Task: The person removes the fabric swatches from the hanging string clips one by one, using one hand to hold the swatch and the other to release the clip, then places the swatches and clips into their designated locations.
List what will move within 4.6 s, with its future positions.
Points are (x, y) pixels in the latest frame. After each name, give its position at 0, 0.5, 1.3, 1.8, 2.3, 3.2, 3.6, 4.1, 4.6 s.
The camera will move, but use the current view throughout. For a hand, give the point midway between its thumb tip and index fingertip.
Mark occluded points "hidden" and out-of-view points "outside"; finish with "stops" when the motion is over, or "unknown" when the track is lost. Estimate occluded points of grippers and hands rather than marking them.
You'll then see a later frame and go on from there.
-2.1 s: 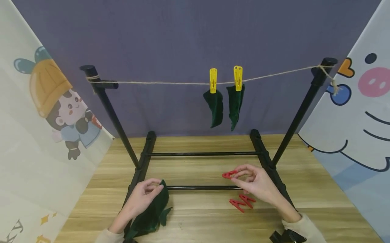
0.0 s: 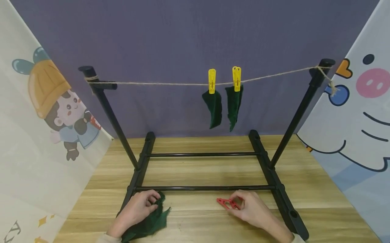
left hand: (160, 205) (160, 205) (160, 195) (162, 190) (168, 182) (171, 173) (174, 170) (177, 166) (178, 160)
right hand: (230, 209) (230, 209) (232, 199) (233, 191) (234, 182) (236, 172) (235, 167) (236, 161) (239, 155)

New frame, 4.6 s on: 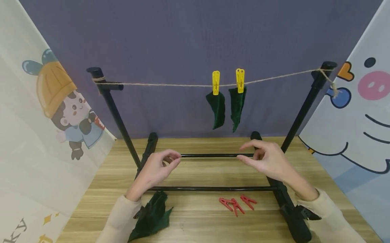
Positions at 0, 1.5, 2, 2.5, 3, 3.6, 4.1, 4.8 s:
left hand: (182, 160) (193, 144) (196, 139) (203, 135) (205, 126) (208, 112) (216, 104) (214, 100)
right hand: (242, 155) (245, 133) (243, 126) (239, 117) (234, 102) (233, 72) (221, 72) (219, 81)

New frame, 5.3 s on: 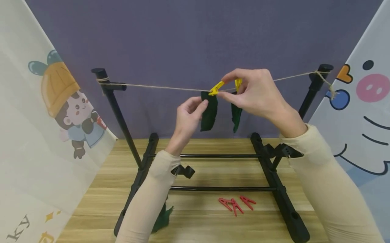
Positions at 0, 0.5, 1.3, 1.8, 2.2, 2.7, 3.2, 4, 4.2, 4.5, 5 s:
yellow clothespin: (216, 88) (219, 87) (221, 84) (223, 81) (224, 80) (227, 83) (224, 91) (224, 101) (224, 106) (224, 111) (225, 119)
dark green fabric swatch: (209, 111) (206, 110) (202, 112) (202, 111) (199, 111) (196, 113) (195, 115) (194, 120) (194, 121) (194, 124) (193, 127)
left hand: (209, 101) (204, 100) (200, 102) (200, 101) (197, 101) (194, 103) (192, 105) (192, 110) (192, 112) (192, 113) (191, 118)
right hand: (222, 88) (227, 87) (232, 84) (235, 82) (237, 80) (240, 82) (236, 92) (234, 103) (234, 107) (234, 112) (234, 121)

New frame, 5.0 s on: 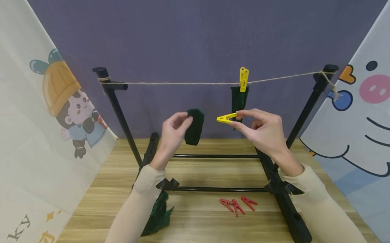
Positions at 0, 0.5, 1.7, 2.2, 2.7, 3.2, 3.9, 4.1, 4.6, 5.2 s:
yellow clothespin: (227, 119) (227, 126) (231, 145) (233, 152) (235, 162) (237, 172) (240, 182) (241, 185) (243, 195) (242, 201)
dark green fabric swatch: (194, 127) (195, 130) (193, 142) (191, 150) (187, 160) (181, 171) (173, 184) (172, 187) (170, 200) (164, 206)
left hand: (193, 118) (193, 121) (192, 135) (191, 142) (187, 151) (182, 160) (175, 172) (176, 175) (175, 189) (169, 197)
right hand: (237, 121) (237, 128) (241, 148) (243, 155) (245, 166) (246, 175) (248, 186) (249, 189) (249, 199) (249, 208)

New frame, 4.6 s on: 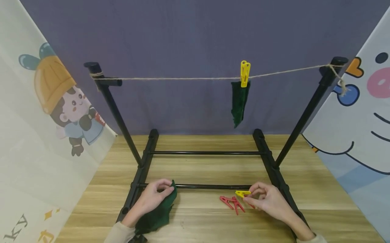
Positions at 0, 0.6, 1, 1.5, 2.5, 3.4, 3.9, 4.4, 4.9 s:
yellow clothespin: (243, 194) (242, 200) (241, 201) (242, 203) stops
dark green fabric swatch: (168, 199) (163, 205) (162, 207) (162, 208) (161, 211) stops
left hand: (174, 188) (168, 195) (167, 203) (165, 199) (170, 184) (180, 176) (184, 173) (187, 168) (192, 164)
right hand: (250, 198) (250, 206) (250, 209) (249, 210) (251, 189) (259, 172) (262, 167) (261, 158) (261, 153)

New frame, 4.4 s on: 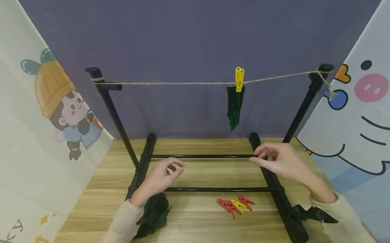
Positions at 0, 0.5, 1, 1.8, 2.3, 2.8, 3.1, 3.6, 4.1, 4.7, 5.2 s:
left hand: (185, 170) (190, 165) (193, 161) (201, 149) (208, 143) (214, 134) (217, 129) (225, 115) (227, 108) (229, 99) (238, 94)
right hand: (256, 159) (256, 154) (256, 149) (256, 136) (258, 127) (258, 113) (256, 105) (257, 81) (251, 68) (245, 66) (244, 73)

